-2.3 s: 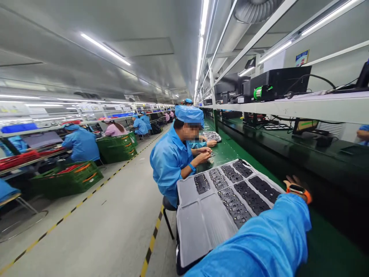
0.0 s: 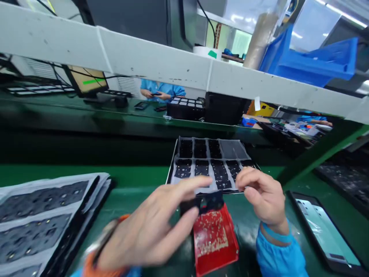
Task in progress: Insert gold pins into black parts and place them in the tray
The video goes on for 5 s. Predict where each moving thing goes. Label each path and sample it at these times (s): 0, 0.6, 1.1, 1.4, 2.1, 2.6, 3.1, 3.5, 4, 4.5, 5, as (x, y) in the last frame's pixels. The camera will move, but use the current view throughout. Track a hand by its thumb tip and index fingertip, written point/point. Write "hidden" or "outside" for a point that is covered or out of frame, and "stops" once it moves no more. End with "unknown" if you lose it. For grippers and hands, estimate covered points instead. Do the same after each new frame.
flat black plastic part: (203, 203) (213, 179) (215, 179) (213, 180) (215, 177) (215, 171) (212, 183) (207, 186) (206, 187) (208, 184) (209, 183)
left hand: (201, 203)/(209, 181) (212, 183)/(212, 181) (213, 184)/(211, 178) (211, 181)/(209, 183) (215, 183)/(215, 182) (219, 184)/(214, 183) (215, 179)/(217, 180) (213, 185)/(218, 184) (211, 185)/(218, 184) (212, 184)/(219, 188) (212, 183)/(217, 185)
right hand: (243, 188)/(238, 188) (226, 182)/(222, 173) (224, 182)/(221, 176) (223, 181)/(221, 184) (222, 177)/(222, 181) (219, 176)/(224, 183) (226, 177)/(220, 176) (223, 182)/(211, 181) (221, 183)/(210, 183) (218, 182)/(210, 185) (221, 184)/(211, 187)

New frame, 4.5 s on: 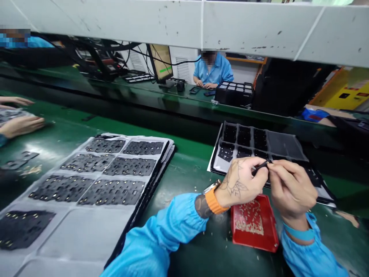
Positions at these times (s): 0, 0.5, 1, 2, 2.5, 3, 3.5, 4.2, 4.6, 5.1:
flat black plastic part: (261, 166) (264, 165) (259, 159) (271, 168) (278, 175) (277, 175) (273, 175) (271, 172) (282, 177) (276, 174)
left hand: (266, 168)/(273, 174) (268, 166)/(271, 170) (264, 163)/(266, 160) (271, 166)/(266, 166) (277, 175)/(279, 174) (273, 176)/(278, 179) (275, 178)/(278, 179) (269, 169)/(267, 165) (274, 179)/(277, 171) (276, 175)/(277, 168)
right hand: (274, 168)/(266, 168) (279, 170)/(268, 169) (276, 196)/(278, 204) (294, 202)/(275, 206) (295, 182)/(282, 180) (286, 180)/(272, 178) (287, 179)/(275, 177) (324, 191)/(319, 191) (291, 182)/(274, 177) (294, 183)/(284, 187)

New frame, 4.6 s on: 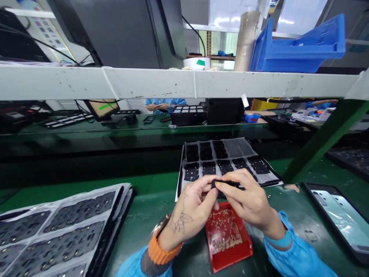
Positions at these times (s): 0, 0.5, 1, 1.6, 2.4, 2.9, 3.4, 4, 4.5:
flat black plastic part: (224, 185) (219, 183) (212, 178) (218, 179) (219, 181) (219, 184) (208, 175) (219, 183) (215, 179)
left hand: (219, 189)/(223, 179) (220, 185)/(223, 177) (208, 174)/(209, 170) (216, 177)/(215, 172) (214, 177)/(215, 176) (214, 175)/(215, 177) (215, 178)/(213, 180) (217, 189)/(208, 202) (216, 183)/(210, 196)
right hand: (228, 187)/(214, 188) (230, 187)/(223, 194) (229, 196)/(234, 207) (226, 179)/(224, 181) (225, 176)/(223, 179) (228, 178)/(230, 188) (220, 182)/(218, 181) (227, 193)/(231, 199) (224, 189)/(225, 198)

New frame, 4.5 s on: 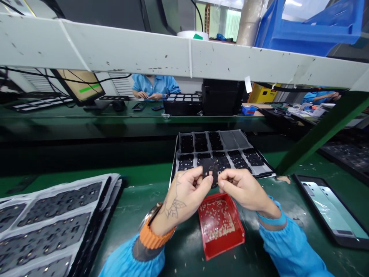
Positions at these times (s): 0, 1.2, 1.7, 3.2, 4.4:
flat black plastic part: (210, 172) (213, 174) (218, 180) (216, 185) (217, 172)
left hand: (211, 176)/(205, 189) (211, 180)/(204, 194) (214, 185)/(206, 198) (215, 188)/(208, 201) (220, 179)/(216, 187)
right hand: (220, 182)/(221, 191) (221, 186)/(226, 191) (229, 176)/(224, 179) (228, 180)/(228, 186) (222, 176)/(224, 177)

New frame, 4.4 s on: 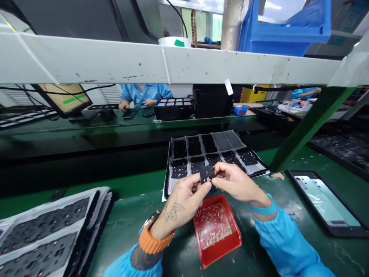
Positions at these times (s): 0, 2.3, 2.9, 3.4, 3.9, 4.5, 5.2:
flat black plastic part: (208, 176) hidden hidden (173, 145) (208, 174) (203, 173) (202, 177)
left hand: (211, 183)/(208, 191) (159, 179)/(155, 178) unknown

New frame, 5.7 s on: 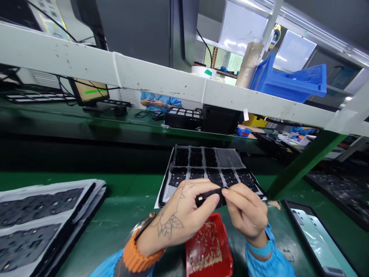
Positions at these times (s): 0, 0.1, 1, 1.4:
flat black plastic part: (211, 197) (211, 197) (214, 195) (204, 184)
left hand: (217, 193)/(222, 200) (217, 195)/(222, 202) (220, 194)/(224, 195) (211, 182)/(214, 185)
right hand: (229, 194)/(220, 193) (230, 195)/(220, 194) (234, 195)/(224, 196) (234, 196)/(232, 199)

